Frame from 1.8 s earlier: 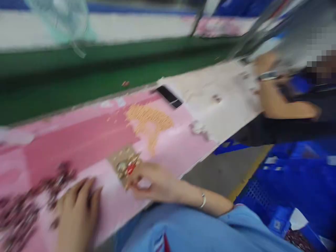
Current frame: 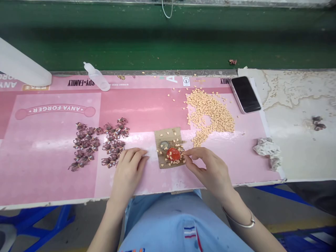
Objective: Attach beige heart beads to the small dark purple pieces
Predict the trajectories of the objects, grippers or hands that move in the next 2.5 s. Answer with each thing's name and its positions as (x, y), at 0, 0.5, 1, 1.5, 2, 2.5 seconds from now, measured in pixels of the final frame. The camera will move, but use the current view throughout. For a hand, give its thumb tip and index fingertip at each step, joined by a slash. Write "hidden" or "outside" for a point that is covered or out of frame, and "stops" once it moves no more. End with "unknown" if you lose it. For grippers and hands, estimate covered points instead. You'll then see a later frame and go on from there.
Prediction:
dark purple piece: (149, 160) (144, 159) (151, 164) (161, 172) (162, 165) (134, 63)
beige heart bead: (183, 155) (180, 154) (179, 155) (167, 168) (165, 163) hidden
left hand: (145, 155)/(146, 153) (142, 160)/(145, 156) (146, 162)/(152, 162) (162, 169)/(157, 165) (165, 164)/(155, 164) (139, 59)/(136, 55)
right hand: (189, 153)/(186, 157) (186, 154)/(182, 160) (184, 156)/(181, 163) (173, 166)/(180, 177) (173, 169)/(166, 176) (223, 148)/(223, 147)

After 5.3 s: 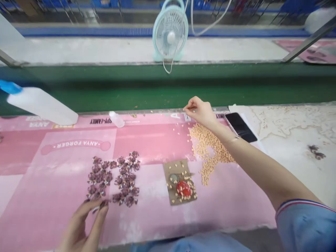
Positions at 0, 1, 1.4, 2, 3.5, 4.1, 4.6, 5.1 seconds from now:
dark purple piece: (103, 204) (181, 223) (172, 213) (171, 212) (161, 103) (204, 122) stops
dark purple piece: (134, 155) (134, 155) (134, 155) (134, 155) hidden hidden (139, 163) (159, 186)
beige heart bead: hidden (190, 220) (194, 196) (193, 200) hidden hidden hidden hidden
left hand: (106, 204)/(102, 200) (182, 214)/(188, 217) (168, 210)/(174, 204) (170, 212)/(171, 203) (157, 97)/(153, 93) (140, 155)/(137, 152) (142, 164)/(140, 158) (171, 204)/(177, 206)
right hand: (184, 111)/(185, 110) (193, 216)/(204, 231) (200, 196)/(199, 206) (198, 199)/(198, 210) (251, 190)/(254, 189) (238, 187)/(239, 185) (213, 182)/(212, 184) (211, 195)/(220, 205)

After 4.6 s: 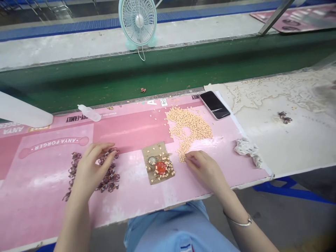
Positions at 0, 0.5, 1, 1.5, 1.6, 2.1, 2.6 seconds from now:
dark purple piece: (114, 150) (132, 168) (156, 190) hidden hidden hidden (148, 187)
beige heart bead: hidden (176, 167) (168, 175) (158, 185) (157, 185) (162, 173) (152, 184)
left hand: (115, 150)/(115, 146) (141, 180)/(146, 181) (157, 184)/(159, 188) (154, 183)/(158, 187) (152, 183)/(157, 185) (138, 182)/(141, 178) (144, 185)/(147, 181)
right hand: (188, 158)/(187, 160) (179, 167)/(184, 174) (161, 187)/(163, 201) (161, 183)/(167, 188) (161, 182)/(169, 186) (167, 172)/(164, 182) (155, 183)/(167, 186)

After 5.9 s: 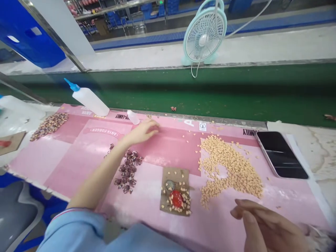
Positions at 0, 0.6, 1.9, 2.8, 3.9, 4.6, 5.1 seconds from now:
dark purple piece: (139, 160) (142, 162) (157, 185) (149, 190) (152, 203) (146, 196) (150, 217)
beige heart bead: hidden hidden hidden hidden (195, 208) (178, 207) (162, 214)
left hand: (161, 131)/(159, 127) (140, 164)/(140, 161) (150, 187)/(158, 177) (150, 189)/(150, 184) (156, 203)/(156, 198) (149, 195)/(154, 192) (158, 217)/(156, 224)

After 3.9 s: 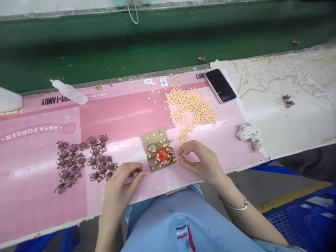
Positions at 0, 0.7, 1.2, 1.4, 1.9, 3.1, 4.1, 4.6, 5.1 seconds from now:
dark purple piece: (136, 172) (129, 169) (142, 182) (144, 184) (144, 184) (184, 67) stops
dark purple piece: hidden hidden hidden hidden hidden hidden (101, 143) (122, 157) (157, 179)
beige heart bead: (177, 154) (164, 162) (152, 175) (150, 176) (149, 178) hidden hidden hidden hidden
left hand: (143, 171)/(142, 168) (133, 169)/(136, 163) (148, 179)/(150, 186) (150, 182)/(150, 189) (150, 179)/(152, 185) (109, 91)/(104, 86) (106, 141)/(107, 139) (113, 143)/(115, 142) (167, 177)/(169, 185)
right hand: (182, 152)/(182, 157) (169, 160)/(168, 170) (155, 173)/(169, 177) (154, 173)/(168, 177) (158, 176)/(160, 188) (232, 160)/(249, 170) (197, 134)/(197, 133) (198, 134)/(197, 134) (168, 182)/(175, 194)

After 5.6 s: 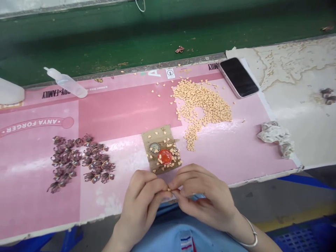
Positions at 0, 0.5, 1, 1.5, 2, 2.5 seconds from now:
dark purple piece: hidden hidden hidden (135, 178) (139, 184) (150, 187)
beige heart bead: (169, 189) (172, 169) (165, 174) (169, 161) (170, 165) (156, 190)
left hand: (163, 183)/(166, 189) (169, 169)/(170, 173) (162, 172)/(163, 174) (136, 181)/(137, 164) (139, 186)/(142, 180) (147, 186)/(151, 174)
right hand: (175, 186)/(178, 201) (176, 169)/(183, 175) (169, 172)/(177, 179) (175, 167)/(168, 174) (174, 169)/(174, 182) (161, 188)/(163, 208)

